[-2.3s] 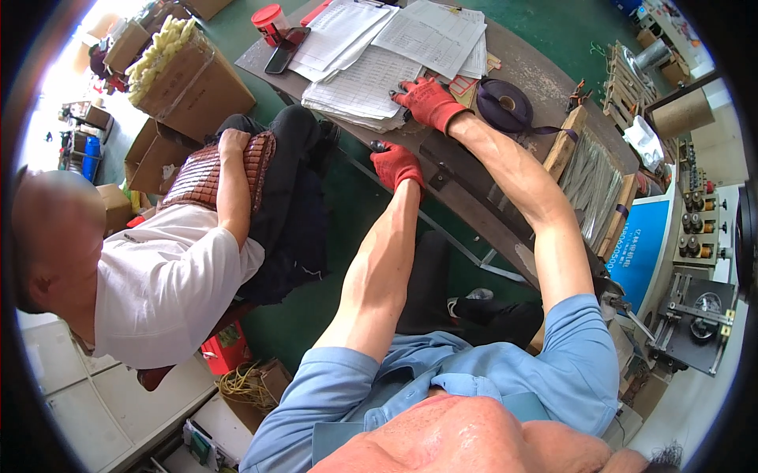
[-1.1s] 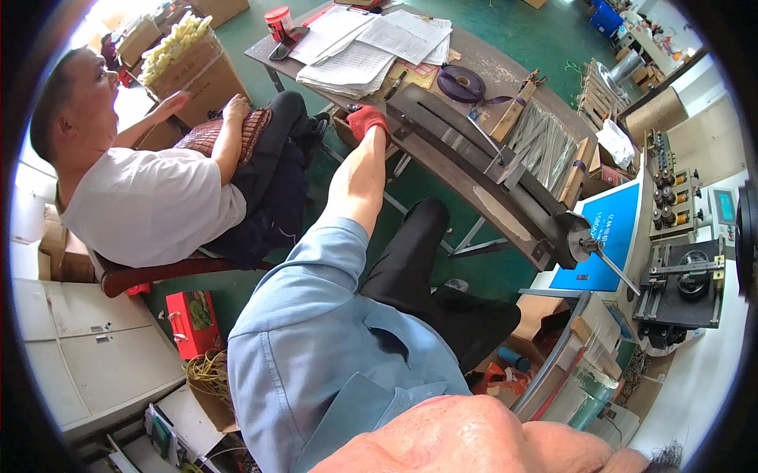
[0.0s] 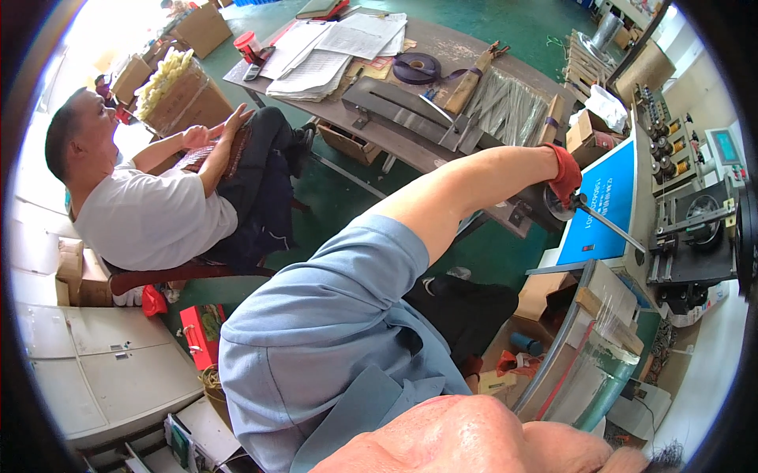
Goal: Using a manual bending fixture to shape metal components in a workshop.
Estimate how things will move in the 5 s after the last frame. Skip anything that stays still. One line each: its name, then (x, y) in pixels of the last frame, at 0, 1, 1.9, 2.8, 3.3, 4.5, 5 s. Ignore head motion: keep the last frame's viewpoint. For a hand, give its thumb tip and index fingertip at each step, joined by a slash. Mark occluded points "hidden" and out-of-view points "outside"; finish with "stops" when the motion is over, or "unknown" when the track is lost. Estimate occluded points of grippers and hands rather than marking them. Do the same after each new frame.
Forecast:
steel lever handle of the bending fixture: (610, 225) (602, 178) (573, 138) (570, 134) (571, 135) (576, 138) (576, 142)
left hand: (565, 210)/(568, 189) (576, 209)/(591, 195) (573, 213)/(578, 192) (568, 206)/(571, 175) stops
right hand: (463, 362)/(468, 361) (497, 334)/(499, 336) (524, 330)/(526, 336) (566, 369)/(580, 368) (588, 345)/(588, 347) (592, 281)/(606, 266) (600, 318)/(618, 336)

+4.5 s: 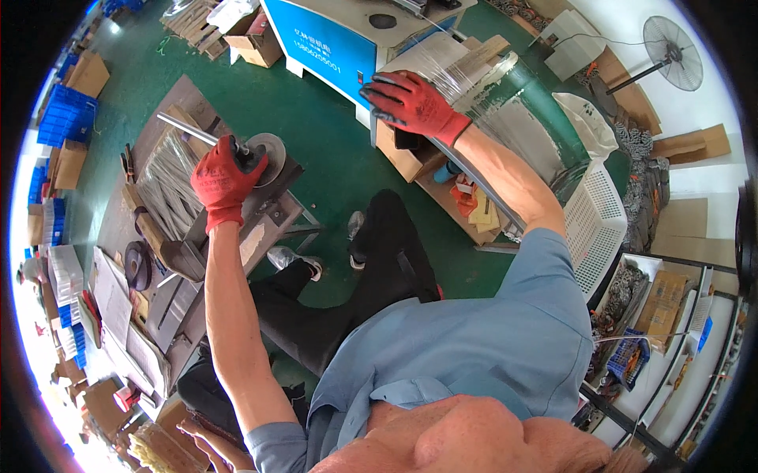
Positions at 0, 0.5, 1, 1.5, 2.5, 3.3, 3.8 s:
steel lever handle of the bending fixture: (193, 130) (197, 131) (194, 131) (178, 146) (182, 151) stops
small bunch of thin metal strips: (450, 78) (440, 83) (433, 83) (472, 4) outside (104, 216) hidden
left hand: (264, 156)/(234, 143) (266, 155)/(239, 140) (273, 151)/(242, 141) (277, 151)/(247, 138) (294, 130)/(222, 114) (192, 254)/(172, 238) (155, 226)/(147, 214)
right hand: (382, 115)/(367, 95) (442, 91)/(473, 70) (451, 102)/(456, 95) (488, 43)/(493, 41) outside (115, 144)/(77, 171) (48, 192)/(33, 189)

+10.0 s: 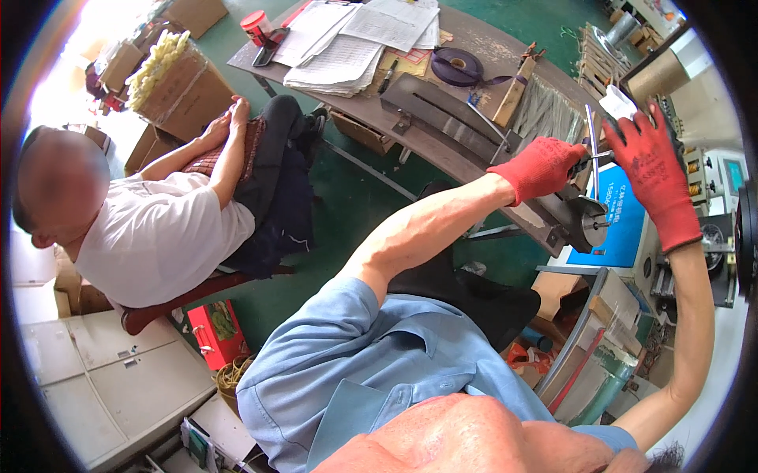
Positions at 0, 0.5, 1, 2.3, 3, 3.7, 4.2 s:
small bunch of thin metal strips: (606, 155) (584, 153) (578, 180) (578, 209) (578, 209) (583, 209) (590, 215)
left hand: (568, 169)/(573, 159) (511, 156)/(518, 147) (522, 179)/(518, 170) (547, 190)/(549, 188) (543, 190)/(549, 186) (561, 201)/(563, 195) (565, 198)/(566, 194)
right hand: (627, 150)/(608, 120) (667, 174)/(656, 148) (634, 206)/(631, 190) (612, 241)/(612, 234) stops

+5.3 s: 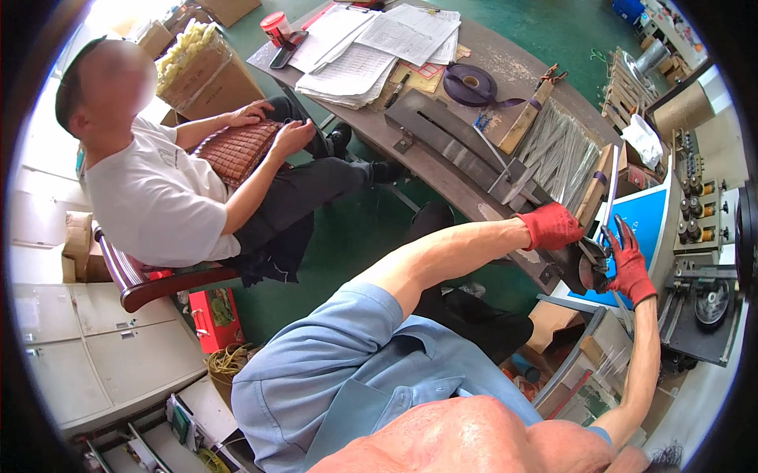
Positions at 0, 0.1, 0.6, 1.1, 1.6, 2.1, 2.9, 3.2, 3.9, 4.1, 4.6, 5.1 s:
steel lever handle of the bending fixture: (611, 195) (615, 201) (601, 294) (529, 336) (528, 254) (539, 231) (592, 315) (597, 319) (601, 303) (605, 318) (626, 320) (626, 320)
small bunch of thin metal strips: (589, 250) (587, 247) (591, 248) (584, 247) (576, 245) (572, 240) (579, 143) (580, 130) hidden hidden hidden hidden
left hand: (565, 240)/(569, 234) (564, 239)/(568, 234) (565, 239)/(569, 232) (565, 236)/(570, 232) (559, 233)/(560, 226) (552, 227)/(564, 226) (569, 118)/(583, 127) (575, 116)/(580, 130) (566, 120)/(577, 113) (564, 158)/(582, 146) (357, 153)/(355, 150) (376, 120)/(363, 136)
right hand: (606, 291)/(608, 227) (607, 290)/(611, 229) (599, 322)/(624, 289) (555, 310)/(553, 302) (561, 257)/(555, 250) (562, 242)/(553, 239) (586, 326)/(598, 315) (591, 333)/(603, 316) (597, 312)/(608, 290) (603, 331)/(616, 313) (541, 282)/(545, 272) (531, 269)/(528, 259)

